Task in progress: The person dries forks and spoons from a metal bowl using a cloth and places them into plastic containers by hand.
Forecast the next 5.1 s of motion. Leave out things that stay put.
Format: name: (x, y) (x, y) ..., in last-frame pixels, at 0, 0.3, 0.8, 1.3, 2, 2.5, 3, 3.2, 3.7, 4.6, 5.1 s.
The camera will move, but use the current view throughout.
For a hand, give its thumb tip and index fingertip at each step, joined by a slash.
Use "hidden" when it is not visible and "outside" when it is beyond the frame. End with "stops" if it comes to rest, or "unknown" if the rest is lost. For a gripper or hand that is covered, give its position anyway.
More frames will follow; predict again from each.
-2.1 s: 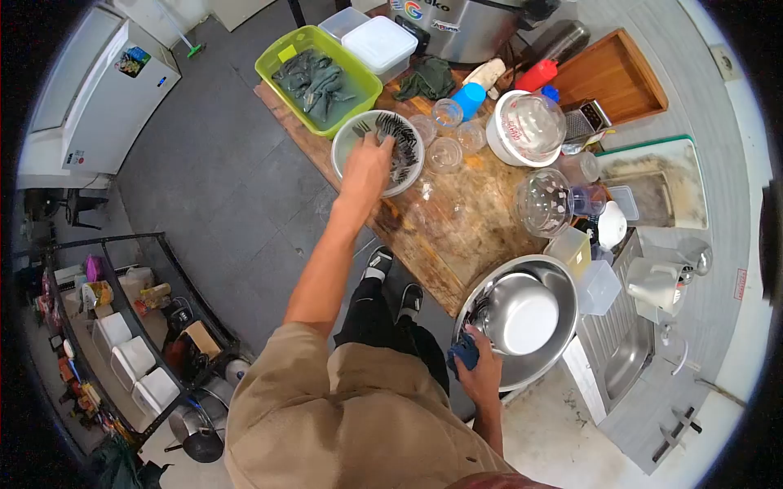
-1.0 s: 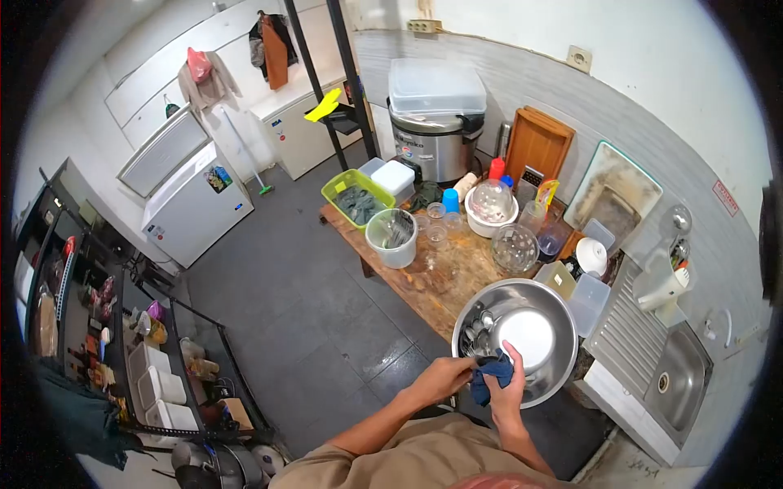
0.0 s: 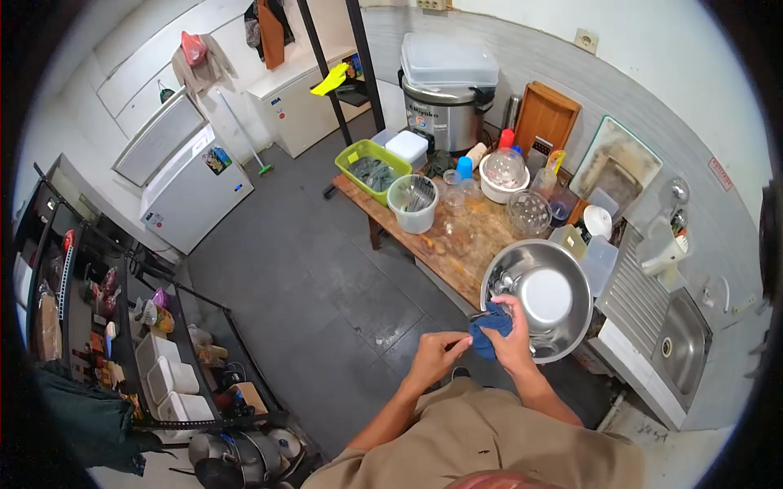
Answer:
blue cloth: (489, 333) (509, 312) (543, 283) (515, 323) (452, 365) (505, 371) (557, 344) (568, 345) (570, 345) (500, 254) (490, 252)
metal fork: (478, 320) (493, 306) (516, 289) (502, 309) (450, 295) (415, 285) (510, 314) (520, 327) hidden hidden hidden
left hand: (469, 341)/(468, 337) (489, 320)/(484, 317) (508, 295)/(501, 293) (500, 314)/(493, 321) (443, 356)/(433, 355) (366, 275)/(374, 294) (508, 304)/(496, 308) (511, 310)/(503, 311) (510, 313)/(499, 312) (417, 196)/(413, 198) (410, 194)/(409, 199)
right hand: (483, 329)/(494, 301) (504, 307)/(517, 282) (536, 273)/(553, 252) (508, 312)/(517, 280) (453, 375)/(456, 334) (507, 379)/(511, 349) (553, 351)/(570, 319) (564, 351)/(582, 321) (566, 348)/(583, 319) (500, 261)/(507, 233) (491, 256)/(500, 230)

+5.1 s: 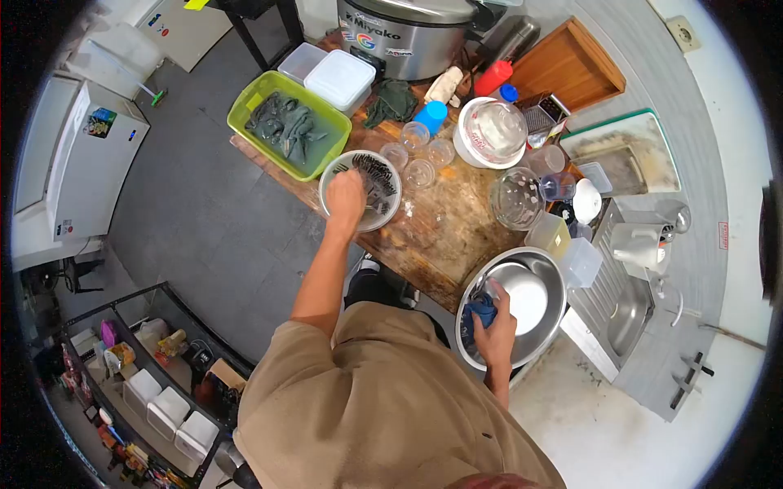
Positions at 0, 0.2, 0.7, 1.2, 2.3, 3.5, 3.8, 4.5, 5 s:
blue cloth: (480, 313) (483, 311) (503, 333) (515, 367) (468, 397) (416, 425) (466, 413) (552, 380) (546, 368)
metal fork: hidden hidden hidden (522, 351) (462, 390) (469, 391) (471, 392) (489, 337) hidden
left hand: (354, 176)/(352, 182) (359, 179)/(352, 178) (477, 274)/(473, 263) (508, 364)/(511, 355) (450, 400)/(450, 392) (408, 407)/(399, 407) (436, 405)/(433, 407) (481, 331)/(468, 332) (478, 329)/(463, 329)
right hand: (479, 315)/(496, 283) (483, 312)/(498, 282) (499, 332)/(533, 301) (517, 360)/(537, 339) (468, 392)/(488, 367) (422, 411)/(419, 408) (510, 377)/(515, 367) (546, 379)/(568, 366) (544, 366)/(562, 349)

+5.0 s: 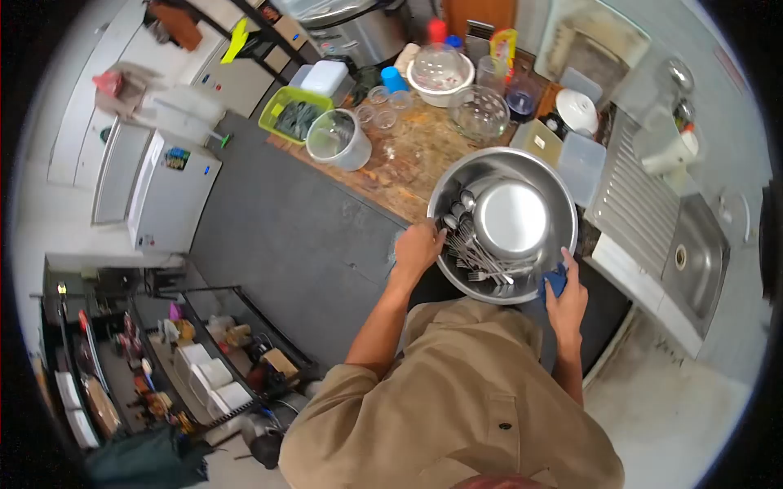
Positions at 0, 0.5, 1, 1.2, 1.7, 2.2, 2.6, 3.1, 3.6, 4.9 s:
blue cloth: (553, 284) (497, 243) (443, 219) (427, 219) (424, 221) (415, 209) (434, 200) (540, 239) (500, 265) (554, 292)
metal fork: hidden hidden hidden hidden hidden hidden (428, 184) (503, 233) (509, 240) (459, 227)
left hand: (446, 232)/(432, 236) (363, 178)/(358, 184) (334, 134)/(330, 136) (334, 135)/(332, 139) (334, 132)/(334, 136) (300, 110)/(300, 108) (417, 192)/(425, 190) (485, 242)/(479, 242) (485, 254)/(479, 251) (432, 209)/(424, 216)
right hand: (551, 284)/(566, 251) (494, 242)/(502, 205) (443, 224)/(450, 190) (428, 226)/(435, 189) (423, 234)/(433, 196) (421, 210)/(434, 178) (430, 201)/(467, 175) (540, 235)/(567, 228) (499, 261)/(516, 234) (547, 301)/(566, 268)

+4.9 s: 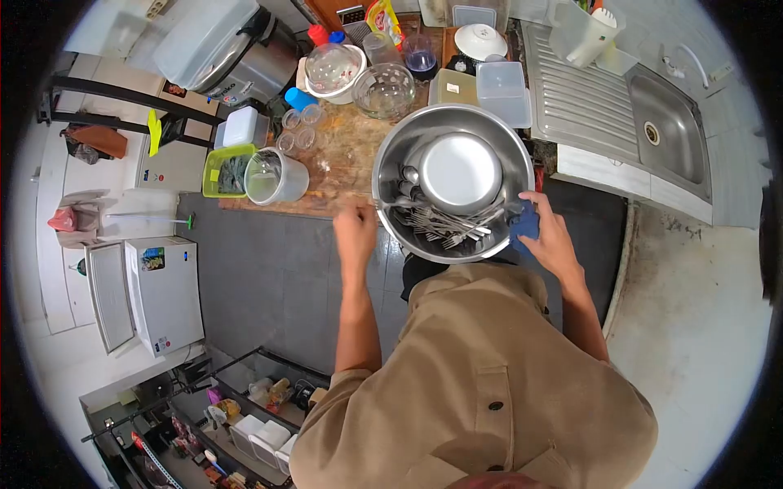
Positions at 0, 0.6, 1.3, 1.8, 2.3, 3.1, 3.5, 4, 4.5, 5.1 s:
blue cloth: (524, 225) (508, 226) (478, 230) (424, 221) (368, 211) (354, 211) (355, 211) (359, 221) (352, 203) (363, 182)
metal fork: (404, 205) (431, 218) hidden hidden hidden hidden hidden hidden hidden hidden
left hand: (370, 200)/(366, 211) (410, 215)/(402, 220) (361, 208)/(359, 214) (312, 204)/(312, 210) (268, 176)/(270, 177) (271, 173)/(274, 176) (272, 172)/(277, 176) (267, 172)/(270, 174) (256, 160)/(261, 160) (343, 190)/(339, 186)
right hand: (522, 237)/(524, 196) (508, 240)/(507, 197) (479, 239)/(469, 201) (427, 225)/(412, 191) (372, 219)/(362, 185) (358, 219)/(350, 185) (359, 220)/(350, 186) (363, 227)/(353, 194) (353, 208)/(358, 167) (357, 180)/(381, 142)

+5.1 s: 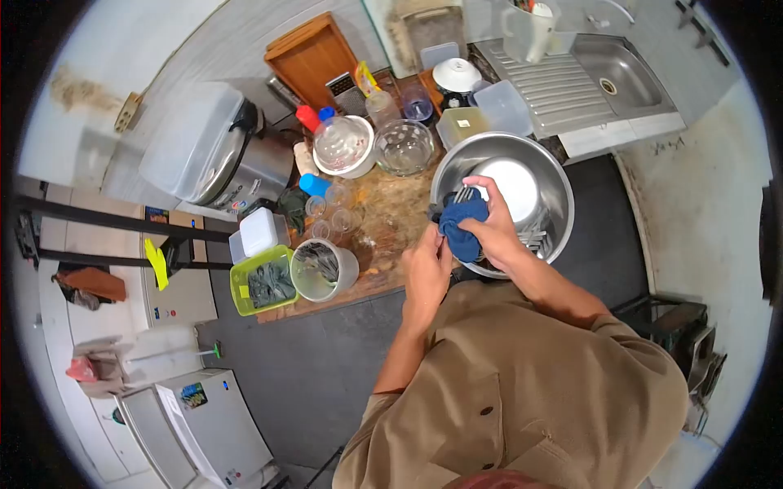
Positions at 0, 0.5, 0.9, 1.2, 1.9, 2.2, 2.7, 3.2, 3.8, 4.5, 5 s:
blue cloth: (462, 225) (601, 165) (570, 218) (553, 222) (559, 218) (576, 214) (571, 220) (584, 183) (653, 175) (624, 168) (570, 173)
metal fork: (459, 202) (492, 210) (557, 196) (530, 227) (482, 250) (513, 243) hidden hidden hidden hidden hidden
left hand: (446, 240)/(440, 238) (495, 225)/(486, 231) (555, 222)/(552, 225) (543, 237)/(528, 233) (436, 260)/(437, 269) (489, 239)/(484, 247) (474, 233)/(461, 240) (382, 246)/(378, 257) (297, 309)/(315, 345) (294, 299)/(309, 318) (321, 291)/(315, 292)
right hand: (456, 226)/(464, 184) (604, 159)/(607, 141) (570, 227)/(563, 189) (553, 229)/(547, 196) (566, 226)/(550, 194) (578, 219)/(564, 185) (574, 224)/(556, 188) (581, 179)/(574, 166) (655, 168)/(647, 152) (629, 165)/(619, 149) (574, 170)/(564, 157)

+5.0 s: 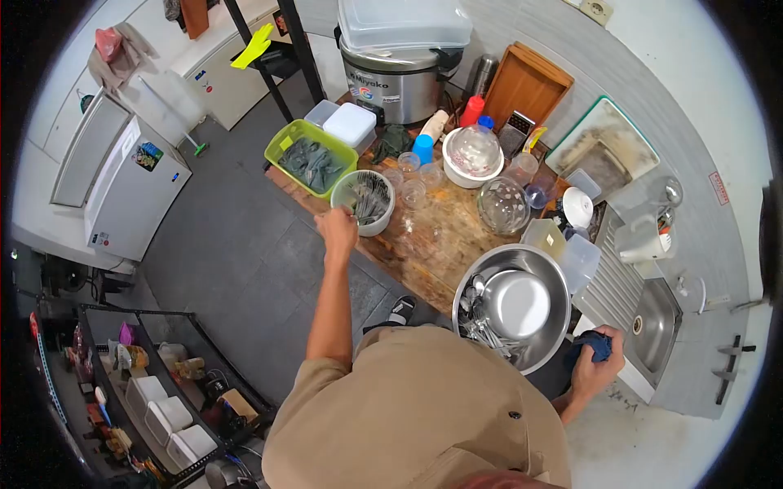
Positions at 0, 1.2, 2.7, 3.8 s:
blue cloth: (591, 346) (550, 372) (566, 369) (531, 312)
metal fork: hidden hidden (356, 187) (524, 295)
left hand: (349, 216)/(344, 211) (357, 192)/(352, 196) (358, 182)/(350, 188) (516, 305)/(526, 283)
right hand: (594, 347)/(598, 334) (551, 366)/(562, 357) (564, 365)/(574, 356) (527, 310)/(553, 289)

